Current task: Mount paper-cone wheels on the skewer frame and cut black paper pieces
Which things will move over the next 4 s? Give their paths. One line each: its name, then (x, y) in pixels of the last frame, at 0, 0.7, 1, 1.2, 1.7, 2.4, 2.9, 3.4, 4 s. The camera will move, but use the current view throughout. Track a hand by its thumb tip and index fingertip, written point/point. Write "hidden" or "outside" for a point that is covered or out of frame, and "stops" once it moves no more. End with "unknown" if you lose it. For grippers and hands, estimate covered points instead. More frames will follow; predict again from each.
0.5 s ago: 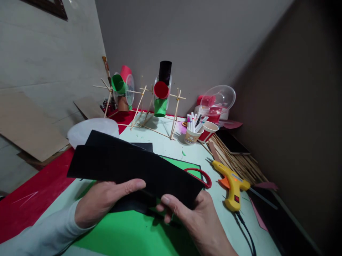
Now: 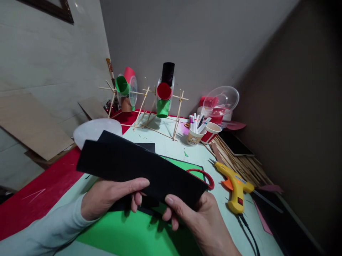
black paper strips: (140, 169) (156, 165) (158, 164) (161, 162) (147, 162) (122, 188) (134, 172) (128, 187) (141, 166)
left hand: (148, 178)/(143, 202) (130, 155)/(114, 166) (122, 151)/(106, 169) (117, 148)/(104, 172) (140, 173)/(133, 194) (149, 211)/(153, 212) (156, 185)/(154, 217) (157, 189)/(150, 215) (165, 190)/(144, 217)
right hand: (163, 191)/(166, 216) (174, 183)/(176, 212) (175, 181)/(179, 210) (177, 180)/(181, 207) (178, 183)/(184, 203) (174, 191)/(176, 195) (179, 190)/(176, 203) (175, 192)/(171, 205) (161, 198)/(157, 221)

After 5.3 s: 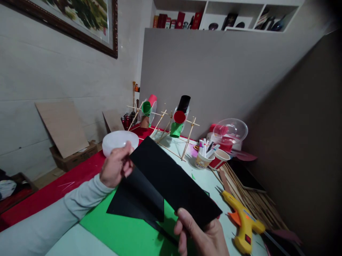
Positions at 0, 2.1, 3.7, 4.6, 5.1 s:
black paper strips: (171, 181) (137, 174) (164, 198) (169, 237) (169, 231)
left hand: (133, 140)/(128, 161) (160, 191)/(141, 217) (157, 165)/(154, 177) (176, 222)/(177, 233) (172, 208)/(176, 209)
right hand: (180, 202)/(177, 231) (228, 185)/(219, 196) (174, 231)/(176, 212) (194, 188)/(193, 204) (200, 185)/(199, 197)

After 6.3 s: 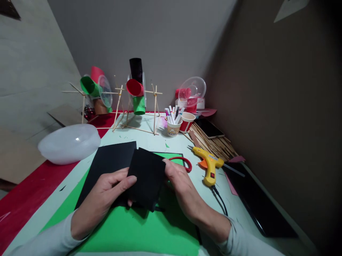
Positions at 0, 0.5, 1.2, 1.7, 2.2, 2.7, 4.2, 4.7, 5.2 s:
black paper strips: (146, 178) (145, 175) (143, 183) (127, 175) (124, 179) (134, 181) (135, 182) (131, 187) (131, 178)
left hand: (141, 176)/(138, 194) (138, 179)/(133, 189) (147, 198)/(138, 211) (140, 184)/(131, 212) (132, 172)/(135, 188) (122, 162)/(120, 172) unknown
right hand: (164, 159)/(164, 181) (151, 169)/(147, 172) (146, 175)/(145, 181) (137, 185)/(145, 188) (141, 181)/(154, 195) (147, 181)/(161, 188) (148, 171)/(153, 190) (147, 178)/(154, 193) (150, 169)/(152, 184)

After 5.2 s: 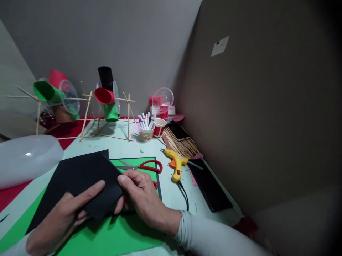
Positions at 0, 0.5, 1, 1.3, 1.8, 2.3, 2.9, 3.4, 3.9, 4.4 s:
black paper strips: (97, 188) (61, 179) (55, 174) (55, 175) (58, 176) (65, 177) (68, 176) (69, 175) (72, 178) (77, 182)
red-handled scissors: (139, 169) (140, 174) (136, 176) (132, 171) (115, 195) (115, 193) (121, 192) stops
left hand: (100, 187)/(101, 185) (70, 169)/(76, 167) (63, 172)/(68, 165) (63, 170)/(68, 164) (70, 166)/(76, 162) (78, 168)/(82, 159) (82, 168)/(82, 158) (83, 169)/(84, 163) (83, 168)/(84, 165) (90, 172)/(91, 162)
right hand: (117, 175)/(119, 190) (145, 168)/(144, 170) (142, 180)/(143, 176) (125, 175)/(125, 166) (94, 229)/(109, 201) (93, 220)/(111, 203) (105, 202)/(116, 201) (108, 200)/(116, 204) (111, 194)/(120, 203) (109, 196)/(119, 204)

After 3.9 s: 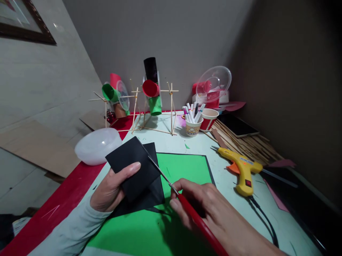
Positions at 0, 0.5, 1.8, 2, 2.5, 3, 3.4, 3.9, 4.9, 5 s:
black paper strips: (134, 169) (137, 173) (142, 181) (142, 181) (144, 184) (145, 185) (146, 185) (149, 191) (147, 191) (146, 191)
left hand: (141, 162)/(140, 157) (148, 167)/(145, 154) (152, 172)/(152, 161) (153, 173)/(152, 162) (155, 174)/(154, 160) (157, 177)/(160, 171) (159, 177)/(161, 179) (160, 184)/(161, 196) (158, 184)/(162, 219) (156, 184)/(161, 219)
right hand: (171, 197)/(182, 211) (168, 196)/(178, 208) (170, 199)/(177, 207) (172, 202)/(177, 210) (170, 204)/(173, 204) (176, 207)/(173, 209) (172, 203)/(176, 212) (177, 218)/(174, 207) (177, 213)/(178, 215) (174, 208)/(174, 208)

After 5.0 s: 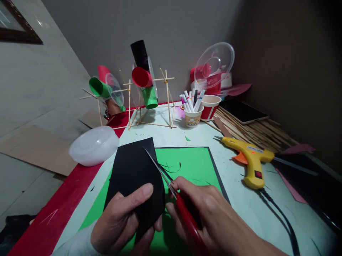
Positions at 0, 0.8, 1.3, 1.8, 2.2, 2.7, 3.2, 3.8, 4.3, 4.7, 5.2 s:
black paper strips: (141, 192) (145, 196) (149, 199) (149, 196) (145, 190) (150, 199) (149, 206) (151, 222) (152, 182) (138, 173) (112, 164)
red-handled scissors: (177, 198) (179, 198) (184, 197) (195, 165) (191, 166) (191, 166) (191, 166) (191, 166) (191, 166) (191, 161) (193, 149)
left hand: (152, 183)/(159, 222) (158, 184)/(161, 237) (164, 191)/(164, 249) (156, 188)/(153, 159) (153, 179)/(149, 156) (146, 171)/(145, 167) (147, 175)/(145, 182) (157, 202)/(166, 190) (156, 184)/(155, 188) (153, 176)/(144, 201) (127, 163)/(125, 184)
right hand: (174, 208)/(174, 210) (174, 203)/(177, 207) (177, 202)/(183, 209) (199, 169)/(199, 170) (184, 168)/(181, 162) (163, 198)/(175, 204) (170, 205)/(180, 216) (183, 186)/(164, 188) (160, 195)/(174, 203) (190, 163)/(192, 167) (202, 163)/(202, 157)

